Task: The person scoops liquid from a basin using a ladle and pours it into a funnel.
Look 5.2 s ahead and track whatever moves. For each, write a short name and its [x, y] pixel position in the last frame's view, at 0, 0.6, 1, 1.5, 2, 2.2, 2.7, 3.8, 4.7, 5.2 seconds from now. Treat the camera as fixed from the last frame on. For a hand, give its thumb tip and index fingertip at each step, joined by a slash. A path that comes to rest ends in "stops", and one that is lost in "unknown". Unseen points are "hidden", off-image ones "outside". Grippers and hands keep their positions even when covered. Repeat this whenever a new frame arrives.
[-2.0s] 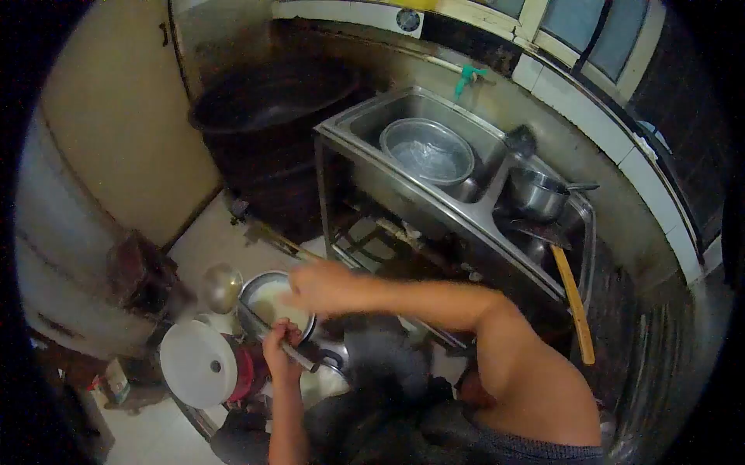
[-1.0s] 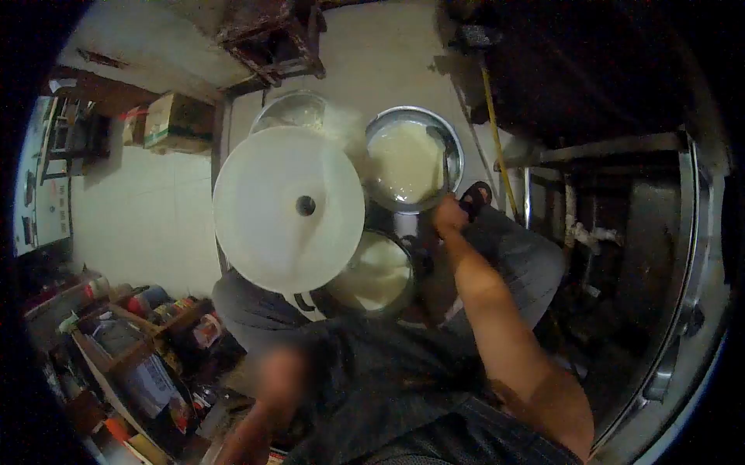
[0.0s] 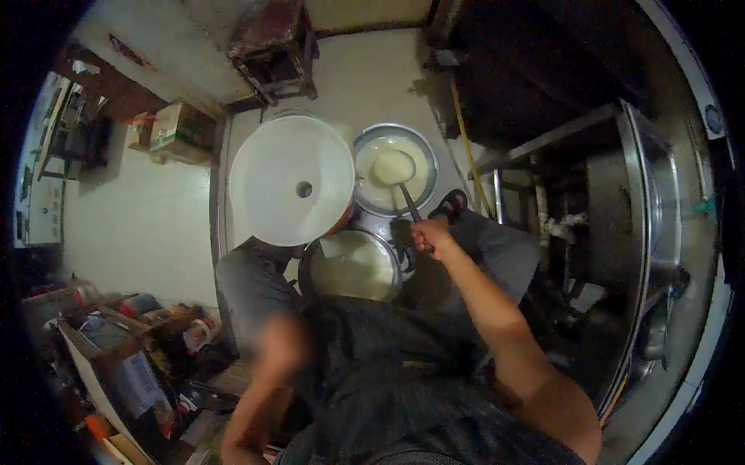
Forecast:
long-handled steel ladle: [400, 181] [423, 166] [346, 201] [320, 226] [319, 225] [319, 221] [317, 219] stops
right hand: [412, 225]/[417, 231] [488, 253]/[481, 254] [468, 306]/[450, 292] [419, 318]/[412, 302] stops

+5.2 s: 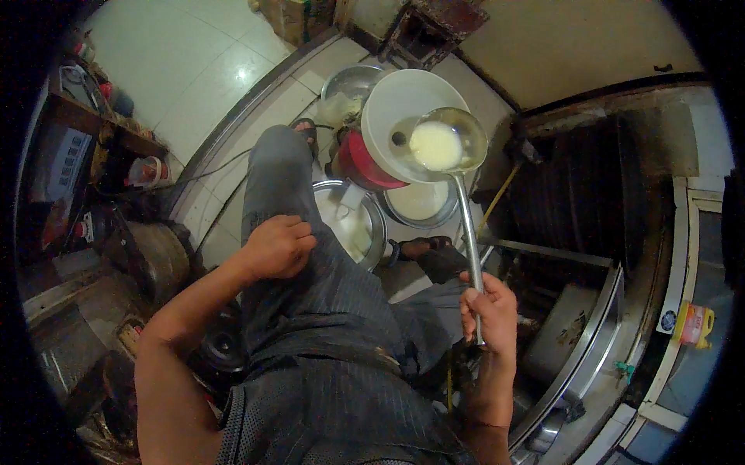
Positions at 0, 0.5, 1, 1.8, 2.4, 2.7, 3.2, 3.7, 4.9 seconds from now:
long-handled steel ladle: [456, 170] [456, 171] [462, 170] [463, 170] [464, 168] [462, 168] [475, 166] [469, 190] [450, 192]
left hand: [303, 257]/[302, 247] [302, 256]/[303, 249] [304, 254]/[305, 247] [302, 256]/[309, 246] [305, 254]/[310, 247] [305, 254]/[309, 247] [310, 253]/[318, 247] [307, 241]/[314, 236] [298, 249]/[305, 240]
right hand: [470, 292]/[464, 279] [467, 292]/[463, 280] [467, 289]/[463, 276] [464, 290]/[461, 275] [458, 288]/[457, 273] [450, 287]/[454, 271] [453, 289]/[466, 270] [445, 228]/[449, 228] [430, 232]/[429, 234]

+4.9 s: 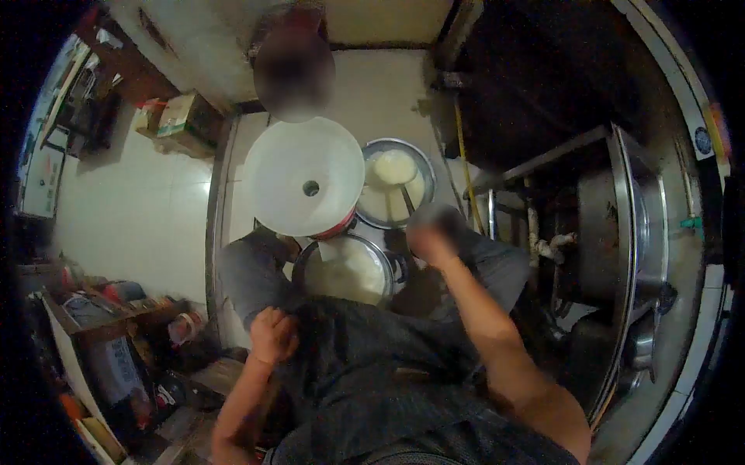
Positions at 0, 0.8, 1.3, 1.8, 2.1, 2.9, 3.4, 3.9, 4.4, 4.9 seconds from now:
long-handled steel ladle: [402, 183] [411, 143] [334, 194] [339, 202] [350, 198] [360, 190] [348, 200] [359, 188] [351, 194] [346, 197]
right hand: [409, 231]/[410, 233] [489, 241]/[476, 235] [437, 295]/[424, 281] [433, 302]/[423, 287] [441, 299]/[430, 285] [448, 286]/[441, 274] [438, 300]/[430, 288] [445, 289]/[439, 274] [434, 300]/[427, 284] [429, 300]/[423, 284]

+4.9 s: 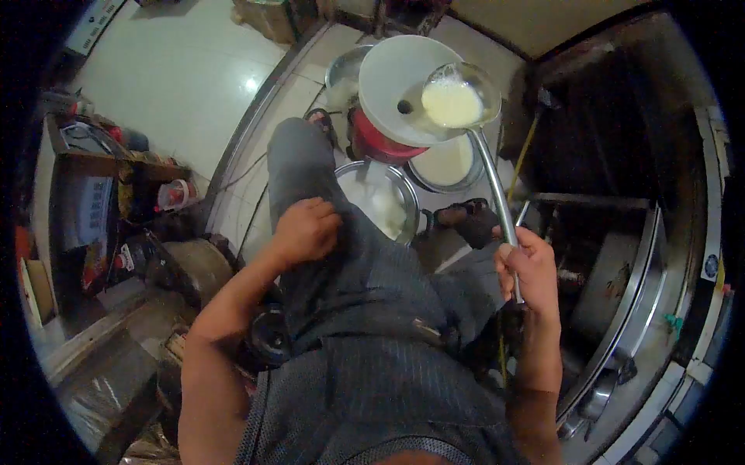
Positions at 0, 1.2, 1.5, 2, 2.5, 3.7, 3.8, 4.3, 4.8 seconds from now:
long-handled steel ladle: [474, 126] [472, 121] [471, 122] [472, 122] hidden [475, 118] [477, 117] [503, 117] [484, 157]

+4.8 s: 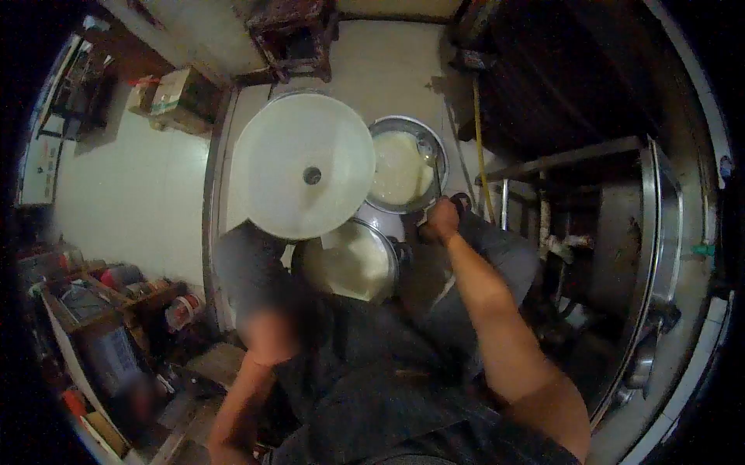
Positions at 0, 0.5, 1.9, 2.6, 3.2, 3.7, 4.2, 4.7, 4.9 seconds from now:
long-handled steel ladle: [433, 163] [409, 154] [449, 173] [332, 206] [331, 218] [336, 215] [338, 213] stops
left hand: [286, 334]/[288, 326] [277, 347]/[280, 336] [297, 340]/[294, 331] [295, 332]/[290, 328] [291, 337]/[285, 337] stops
right hand: [432, 205]/[436, 205] [413, 195]/[415, 197] [499, 263]/[491, 263] [450, 336]/[436, 317] [438, 338]/[429, 319] [439, 335]/[430, 316] stops

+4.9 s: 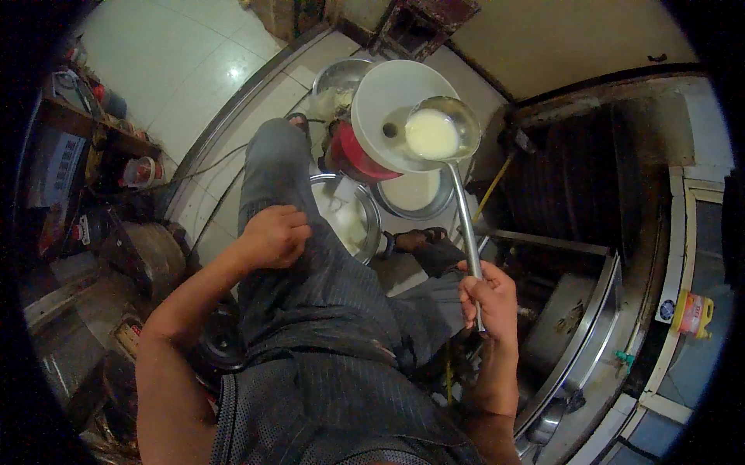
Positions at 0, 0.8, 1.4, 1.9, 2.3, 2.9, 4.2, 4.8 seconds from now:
long-handled steel ladle: [451, 159] [450, 160] [450, 159] [451, 158] [453, 156] [453, 156] [498, 161] [445, 186]
left hand: [300, 242]/[296, 238] [300, 244]/[296, 239] [300, 245]/[296, 239] [299, 245]/[296, 238] [300, 244]/[296, 239] [300, 245]/[299, 238] [293, 239]/[302, 233] [294, 225]/[300, 220]
right hand: [468, 280]/[462, 267] [465, 280]/[460, 267] [462, 278]/[459, 265] [460, 277]/[458, 264] [459, 275]/[458, 263] [457, 275]/[458, 263] [454, 245]/[457, 239] [422, 211]/[425, 212]

